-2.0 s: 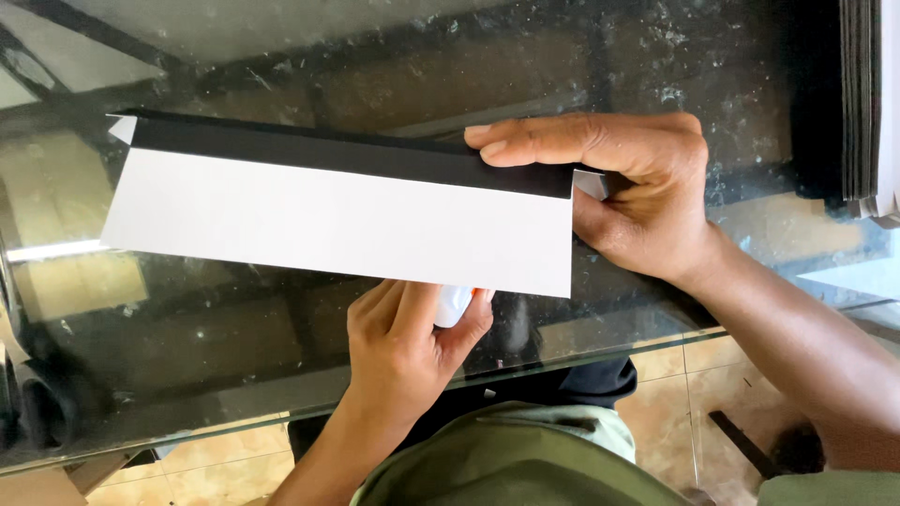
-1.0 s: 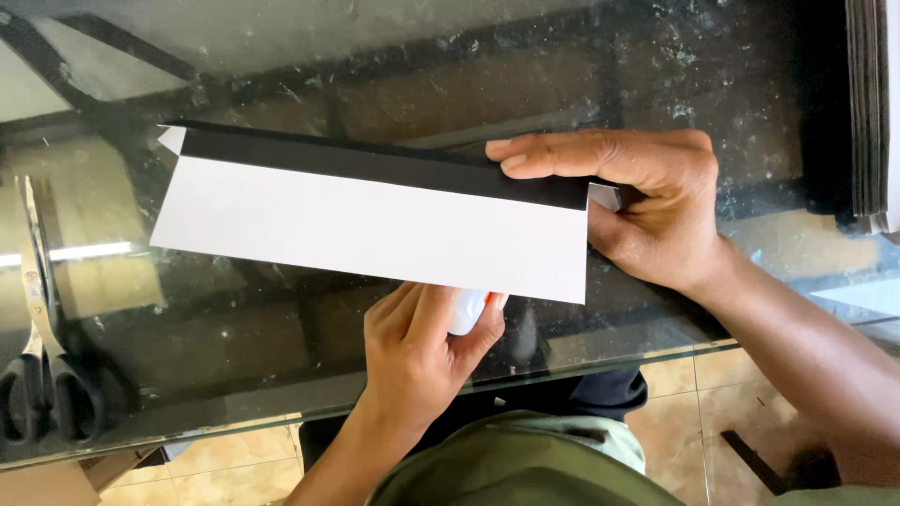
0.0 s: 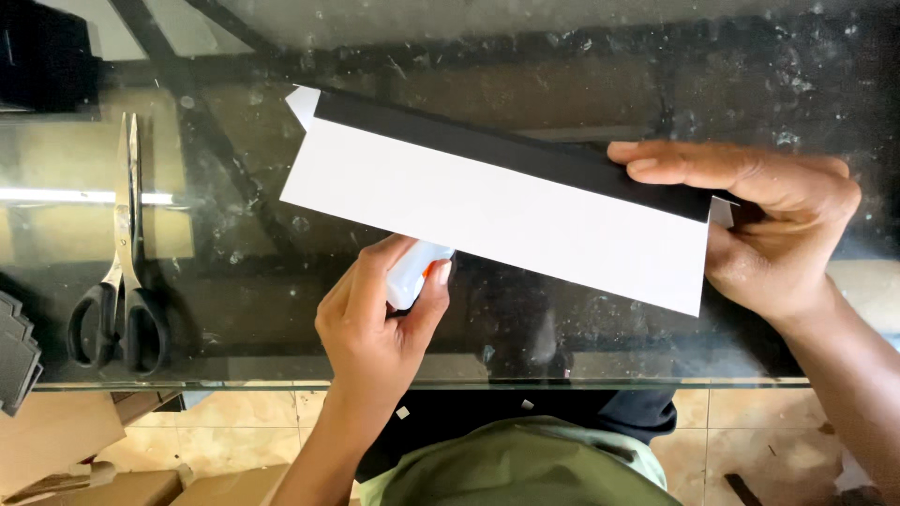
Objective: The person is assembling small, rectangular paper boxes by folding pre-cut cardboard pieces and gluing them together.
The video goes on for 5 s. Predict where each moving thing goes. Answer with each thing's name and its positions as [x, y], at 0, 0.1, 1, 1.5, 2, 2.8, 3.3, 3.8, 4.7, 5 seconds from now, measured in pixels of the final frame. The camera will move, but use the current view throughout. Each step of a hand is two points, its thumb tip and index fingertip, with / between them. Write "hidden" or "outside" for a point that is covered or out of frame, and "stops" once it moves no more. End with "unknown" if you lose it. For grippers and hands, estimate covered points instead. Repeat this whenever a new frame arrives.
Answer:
black and white cardboard box: [506, 200] [507, 200] [507, 197] [508, 198] [517, 194] [521, 193] [521, 193] [529, 178] [524, 186] [512, 178]
white glue bottle with orange label: [415, 271] [417, 271] [422, 270] [417, 269] [304, 245] [306, 243] [310, 243] [185, 219] [178, 192] [178, 192]
left hand: [437, 266]/[417, 248] [441, 265]/[421, 248] [448, 262]/[427, 244] [440, 261]/[423, 244] [319, 242]/[297, 224] [320, 236]/[299, 221] [324, 237]/[302, 220] [198, 237]/[171, 221] [325, 200]/[352, 180] [371, 185]/[384, 165]
right hand: [648, 194]/[644, 167] [654, 190]/[645, 167] [661, 185]/[647, 167] [660, 182]/[646, 167] [666, 181]/[647, 164] [656, 184]/[650, 165] [654, 194]/[651, 162] [675, 175]/[657, 155] [681, 166]/[658, 151] [721, 181]/[653, 158]

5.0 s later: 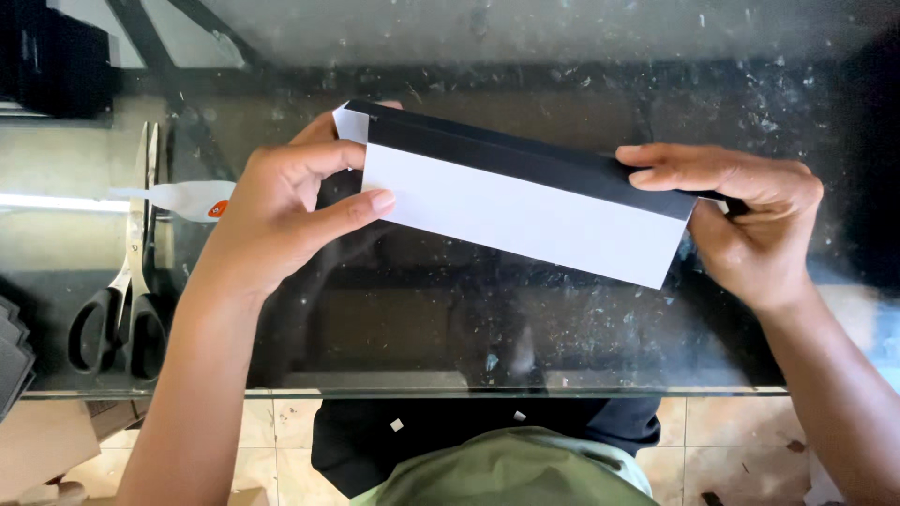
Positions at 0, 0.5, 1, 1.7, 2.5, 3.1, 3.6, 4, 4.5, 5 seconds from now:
black and white cardboard box: [520, 197] [532, 191] [532, 180] [533, 166] [530, 169] [528, 170] [545, 175] [546, 178] [529, 178] [526, 178]
left hand: [395, 198]/[404, 181] [406, 186]/[402, 187] [408, 182]/[399, 183] [410, 185]/[395, 194] [410, 191]/[388, 203] [410, 190]/[399, 197] [403, 192]/[399, 195] [404, 199]/[392, 204] [401, 200]/[390, 212] [401, 204]/[403, 204]
right hand: [703, 205]/[645, 183] [710, 255]/[742, 139] [651, 265]/[650, 230] [666, 183]/[658, 184] [660, 187]/[657, 175] [659, 189]/[650, 184] [663, 192]/[654, 187] [661, 198]/[651, 190] [634, 219]/[645, 186] [634, 216]/[645, 186]

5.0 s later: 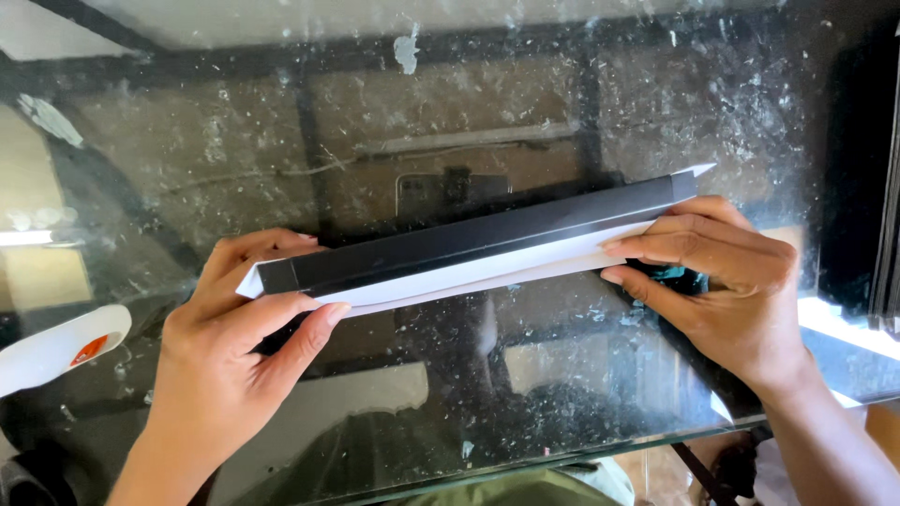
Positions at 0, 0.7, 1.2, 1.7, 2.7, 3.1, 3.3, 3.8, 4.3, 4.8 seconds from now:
black and white cardboard box: [478, 250] [480, 254] [478, 256] [496, 254] [503, 256] [504, 250] [509, 249] [517, 250] [515, 247] [502, 242]
left hand: [329, 306]/[332, 302] [331, 309]/[325, 312] [330, 309]/[321, 316] [333, 314]/[324, 317] [327, 376]/[339, 346] [330, 342]/[339, 313] [330, 332]/[339, 310] [329, 327]/[332, 317] [326, 317]/[330, 314] [331, 305]/[333, 319]
right hand: [604, 276]/[614, 247] [603, 273]/[616, 249] [608, 257]/[614, 249] [610, 250]/[615, 249] [614, 256]/[618, 253] [616, 256]/[613, 255] [621, 255]/[614, 254] [622, 264]/[617, 255] [622, 261]/[618, 258] [614, 263]/[613, 254]

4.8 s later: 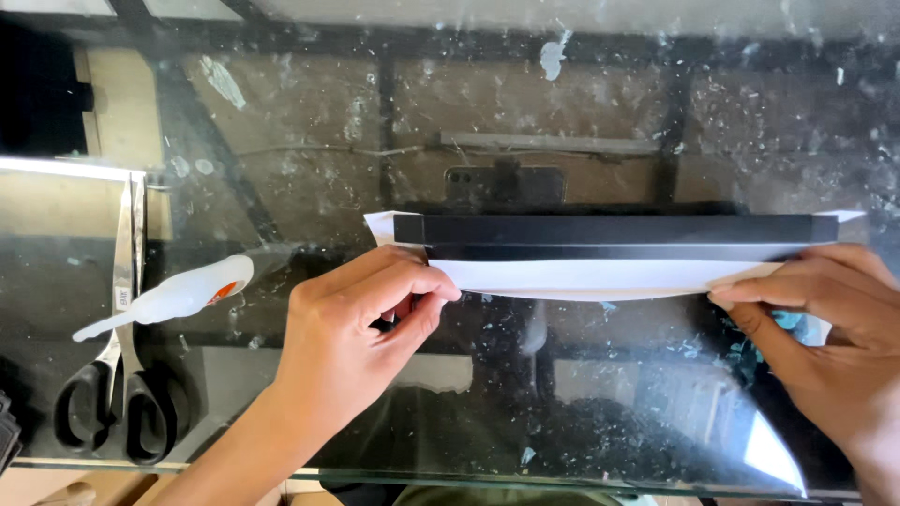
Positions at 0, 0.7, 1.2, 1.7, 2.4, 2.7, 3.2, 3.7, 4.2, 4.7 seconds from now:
black and white cardboard box: [616, 254] [606, 241] [597, 239] [585, 228] [595, 339] [591, 334] [584, 332] [578, 348] [596, 369] [623, 379]
left hand: [441, 287]/[445, 301] [444, 287]/[462, 290] [442, 289]/[466, 293] [442, 275]/[464, 289] [455, 364]/[464, 332] [468, 371]/[463, 330] [452, 378]/[465, 331] [461, 393]/[479, 339] [489, 393]/[491, 344] [522, 430]/[513, 377]
right hand: [723, 295]/[724, 286] [700, 294]/[698, 286] [590, 273]/[705, 284] [573, 250]/[709, 254] [720, 387]/[755, 342] [709, 378]/[770, 324] [711, 377]/[753, 332] [705, 399]/[741, 353] [604, 452]/[611, 459] [636, 408]/[628, 423]

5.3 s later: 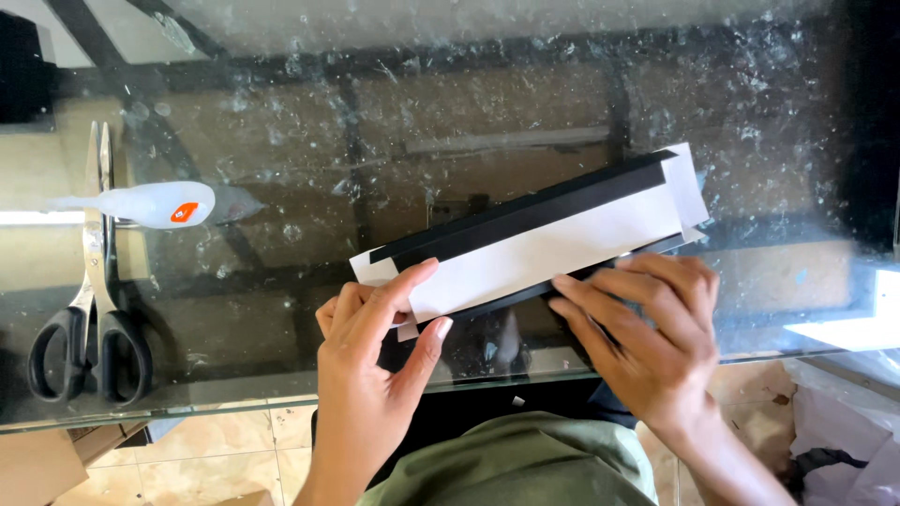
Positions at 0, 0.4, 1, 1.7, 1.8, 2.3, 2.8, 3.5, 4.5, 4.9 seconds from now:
black and white cardboard box: [532, 242] [503, 273] [408, 324] [441, 318] [419, 322] [403, 264] [398, 293] [394, 286] [384, 285] [386, 289]
left hand: [446, 323]/[432, 269] [427, 295]/[421, 238] [448, 412]/[477, 276] [473, 310]/[474, 325] [480, 296]/[465, 328] [449, 394]/[403, 216] [416, 337]/[403, 236] [412, 329]/[411, 236] [425, 326]/[419, 228] [429, 326]/[426, 237]
right hand: [556, 291]/[566, 282] [573, 350]/[612, 223] [483, 495]/[510, 323] [584, 312]/[634, 178] [559, 303]/[532, 182] [552, 227]/[509, 195] [549, 268]/[524, 208] [531, 279]/[519, 214] [516, 375]/[528, 284] [549, 281]/[550, 206]

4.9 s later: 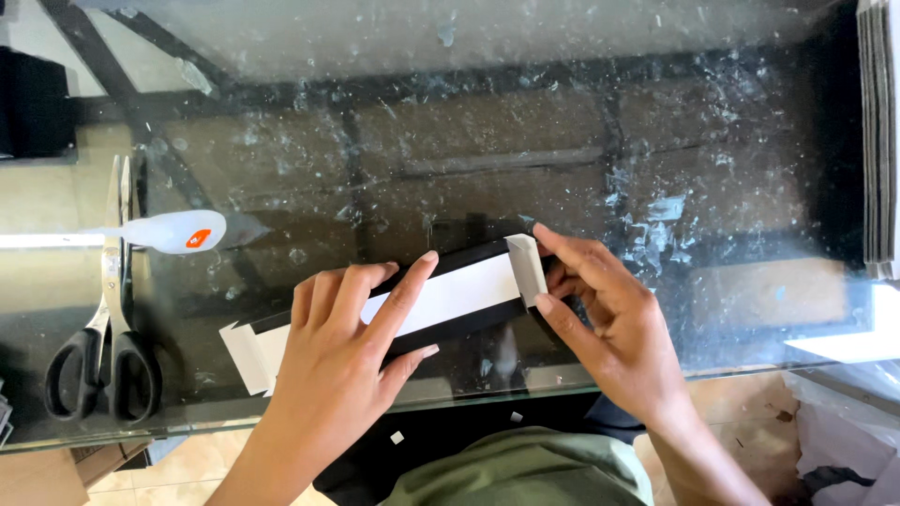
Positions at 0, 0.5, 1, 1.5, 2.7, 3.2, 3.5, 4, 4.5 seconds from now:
black and white cardboard box: [390, 309] [379, 313] [376, 315] [371, 316] [373, 319] [370, 317] [371, 317] [364, 319] [363, 316]
white glue bottle with orange label: [174, 232] [174, 232] [174, 232] [174, 232] [174, 232] [174, 232] [174, 232] [347, 262] [387, 274]
left hand: [430, 344]/[427, 260] [420, 346]/[430, 260] [430, 345]/[435, 259] [447, 346]/[436, 262] [450, 352]/[433, 259] [408, 353]/[376, 276] [182, 261]/[101, 247] [344, 299]/[347, 233] [379, 278]/[378, 264]
right hand: [542, 300]/[542, 229] [524, 289]/[518, 242] [531, 323]/[508, 249] [512, 335]/[495, 258] [508, 330]/[512, 260] [508, 327]/[505, 262] [507, 327]/[502, 263] [503, 328]/[499, 263] [502, 326]/[509, 251]

